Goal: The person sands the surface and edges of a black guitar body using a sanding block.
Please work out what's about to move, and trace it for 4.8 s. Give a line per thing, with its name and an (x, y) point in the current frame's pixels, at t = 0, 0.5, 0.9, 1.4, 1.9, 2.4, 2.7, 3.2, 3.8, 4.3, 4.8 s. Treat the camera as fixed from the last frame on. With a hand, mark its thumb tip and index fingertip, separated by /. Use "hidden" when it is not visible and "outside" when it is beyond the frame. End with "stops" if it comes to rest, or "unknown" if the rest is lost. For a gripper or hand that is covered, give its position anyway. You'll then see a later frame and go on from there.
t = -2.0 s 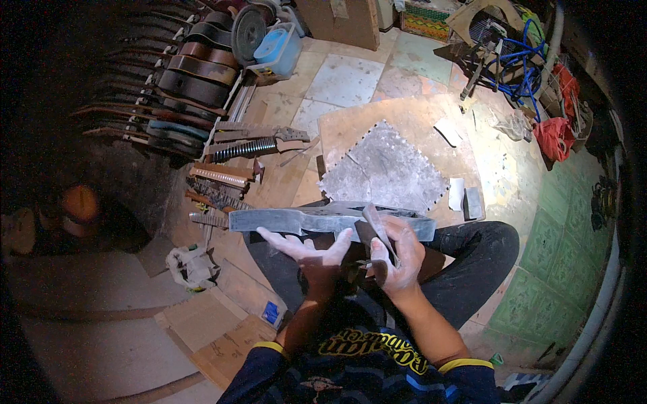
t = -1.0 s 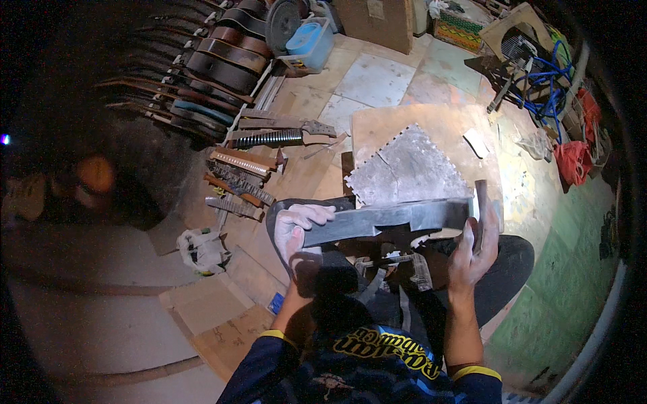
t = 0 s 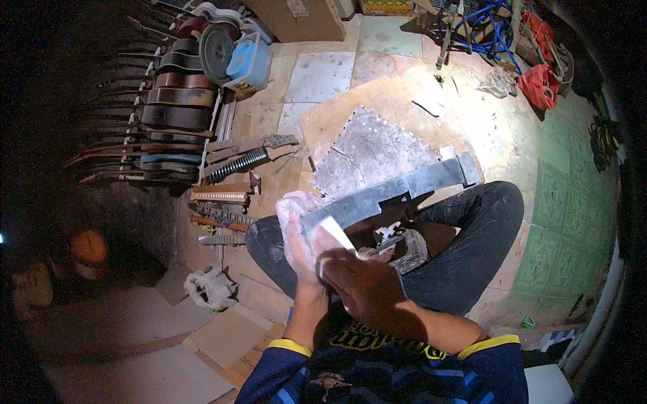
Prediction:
black guitar body: (389, 195) (391, 198) (394, 197) (383, 199) (389, 199) (388, 211) (385, 221) (376, 220) (379, 219) (390, 214) (389, 221)
gray sandpaper sheet: (335, 235) (330, 230) (334, 233) (417, 181) (413, 191) (435, 186) (435, 209) (389, 258) (372, 281) (489, 197) (450, 206)
left hand: (310, 235)/(300, 216) (311, 233)/(295, 215) (299, 231)/(295, 211) (286, 236)/(305, 216) (335, 276)/(331, 256) (350, 274)/(340, 259) (367, 306)/(360, 299) (358, 313)/(352, 301) (345, 294)/(340, 285) (358, 244)/(361, 238) (366, 246)/(372, 239)
right hand: (332, 279)/(323, 268) (329, 283)/(333, 276) (331, 283)/(336, 276) (422, 214)/(411, 177) (419, 225)/(408, 185) (442, 221)/(431, 185) (444, 239)/(432, 204) (424, 292)/(387, 263) (397, 305)/(378, 276) (508, 212)/(490, 195) (462, 219)/(451, 205)

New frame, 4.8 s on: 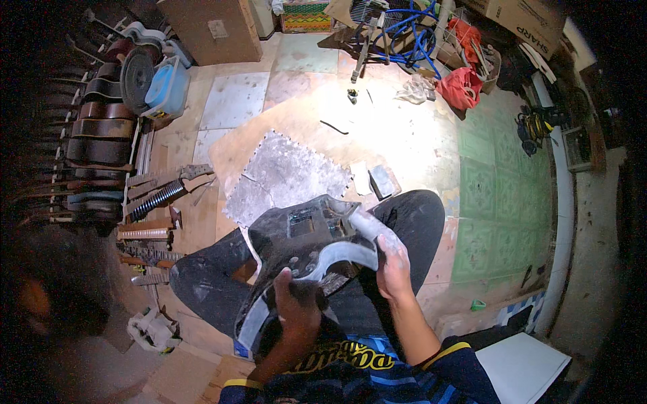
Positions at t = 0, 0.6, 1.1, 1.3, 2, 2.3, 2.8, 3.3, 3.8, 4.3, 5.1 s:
black guitar body: (303, 247) (282, 180) (293, 189) (291, 189) (287, 184) (287, 184) (287, 184) (287, 184) (287, 184) (288, 182) (287, 176)
gray sandpaper sheet: (366, 223) (368, 173) (364, 180) (360, 179) (319, 221) (303, 212) (308, 208) (314, 218) (312, 228) (336, 220) (344, 167)
gray sanding block: (382, 181) (382, 181) (382, 181) (382, 181) (382, 181) (378, 174) (346, 189) (329, 232) (320, 241) (333, 222) (342, 167)
left hand: (286, 274)/(292, 265) (244, 210)/(258, 201) (264, 206)/(269, 206) (264, 210)/(263, 214) (310, 231)/(305, 221) (295, 220)/(290, 217) (297, 219)/(292, 210) (304, 226)/(300, 211) (309, 232)/(304, 215) (304, 219)/(285, 199) (299, 191)/(278, 153)
right hand: (380, 235)/(367, 221) (383, 177)/(372, 167) (377, 181)/(367, 177) (373, 183)/(366, 176) (325, 223)/(323, 214) (380, 173)/(382, 167) (356, 179)/(349, 174) (344, 199)/(321, 204) (321, 215)/(314, 216) (330, 226)/(333, 207) (347, 176)/(339, 153)

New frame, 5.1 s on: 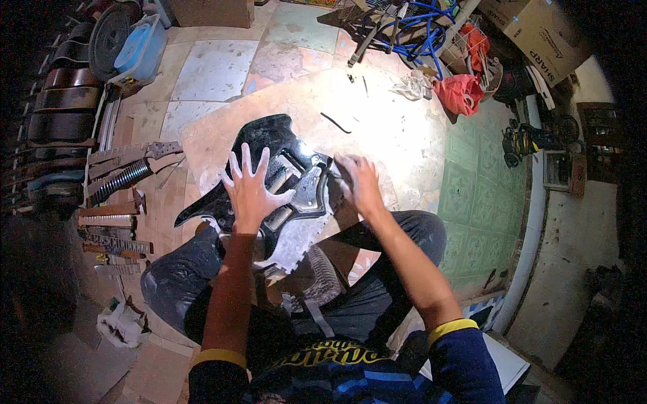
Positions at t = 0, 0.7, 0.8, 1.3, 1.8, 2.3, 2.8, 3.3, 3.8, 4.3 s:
gray sandpaper sheet: (342, 172) (332, 174) (330, 213) (335, 162) (339, 189) (328, 158) (329, 162) (337, 181) (335, 165) (357, 188)
gray sanding block: (344, 176) (332, 175) (330, 214) (334, 164) (338, 190) (326, 158) (327, 163) (335, 182) (333, 166) (355, 188)
right hand: (342, 182)/(339, 156) (333, 186)/(327, 164) (331, 227)/(319, 210) (331, 184)/(331, 162) (338, 200)/(337, 180) (334, 173)/(328, 148) (334, 176)/(329, 152) (337, 190)/(336, 166) (335, 173)/(337, 151) (350, 198)/(359, 179)

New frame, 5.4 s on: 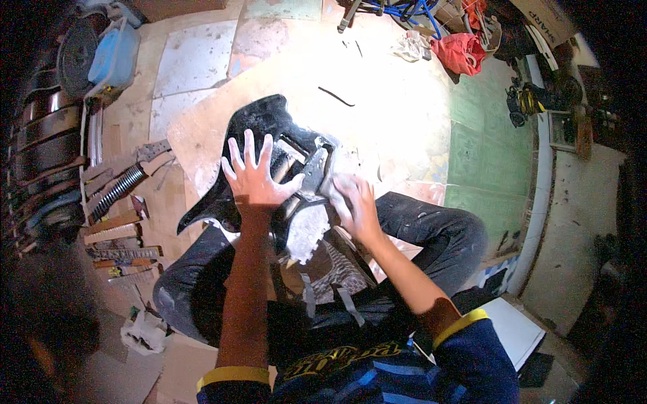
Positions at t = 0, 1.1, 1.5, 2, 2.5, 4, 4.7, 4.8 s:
black guitar body: (268, 167) (274, 169) (269, 169) (270, 166) (265, 168) (290, 167) stops
gray sandpaper sheet: (339, 189) (401, 177) (399, 174) (395, 174) (390, 175) (343, 198) (350, 191) (360, 173)
gray sanding block: (341, 192) (400, 180) (398, 177) (394, 177) (389, 178) (343, 201) (350, 194) (360, 176)
left hand: (295, 177)/(269, 134) (326, 170)/(314, 128) (319, 155)/(306, 128) (326, 152)/(307, 125) (260, 185)/(215, 149) (279, 171)/(230, 166) stops
right hand: (334, 198)/(331, 180) (395, 182)/(406, 159) (393, 179)/(405, 158) (389, 177)/(400, 157) (383, 181)/(395, 158) (342, 209)/(339, 189) (346, 202)/(351, 181) (355, 189)/(363, 170)

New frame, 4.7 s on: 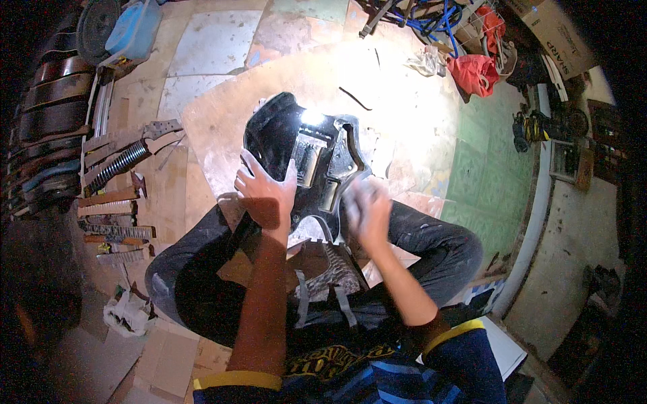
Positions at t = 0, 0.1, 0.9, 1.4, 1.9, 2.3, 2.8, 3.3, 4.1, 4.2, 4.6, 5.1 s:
gray sandpaper sheet: (357, 192) (368, 176) (344, 199) (346, 208) (345, 211) (348, 186) (345, 232) (335, 206) (334, 236) (333, 230) (339, 197) (342, 227)
gray sanding block: (357, 195) (368, 179) (344, 203) (346, 211) (345, 214) (348, 189) (345, 235) (335, 208) (335, 239) (334, 232) (339, 199) (342, 230)
right hand: (352, 202)/(359, 182) (362, 190)/(372, 173) (341, 209)/(344, 186) (342, 222)/(340, 201) (344, 219)/(341, 200) (341, 209)/(340, 188) (340, 232)/(338, 214) (331, 227)/(324, 207) (329, 243)/(329, 225) (330, 239)/(327, 221) (333, 217)/(332, 197) (335, 230)/(336, 213)

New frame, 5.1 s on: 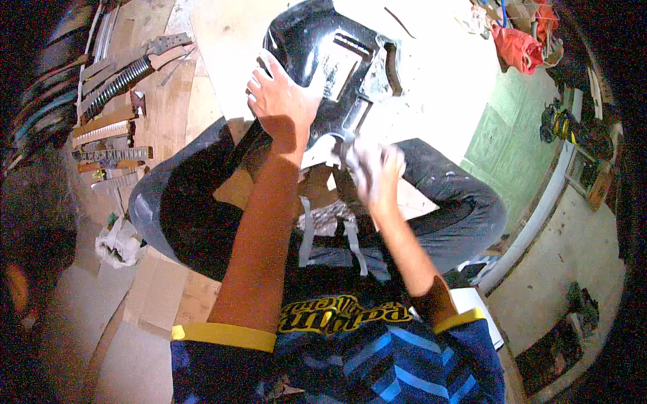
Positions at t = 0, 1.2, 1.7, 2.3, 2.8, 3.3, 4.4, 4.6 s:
black guitar body: (329, 73) (318, 78) (322, 70) (319, 77) (349, 88) (332, 86) (340, 105) (335, 106)
gray sandpaper sheet: (362, 157) (401, 160) (403, 156) (418, 152) (400, 169) (392, 156) (391, 69) (379, 74)
gray sanding block: (362, 160) (400, 163) (401, 159) (409, 161) (397, 188) (389, 179) (390, 73) (379, 77)
gray foam puzzle mat: (321, 151) (321, 151) (321, 151) (286, 142) (303, 154) (289, 138) (326, 56) (326, 56)
left hand: (321, 74)/(262, 58) (363, 139)/(360, 109) (305, 140)/(282, 85) (343, 161)/(305, 132) (386, 171)/(387, 148) (305, 51)/(282, 18) (310, 97)/(265, 81) (312, 101)/(267, 88)
right hand: (353, 158)/(358, 139) (400, 158)/(411, 144) (397, 156)/(409, 142) (420, 155)/(420, 138) (420, 168)/(398, 147) (404, 157)/(395, 142) (381, 82)/(388, 58) (377, 87)/(384, 62)

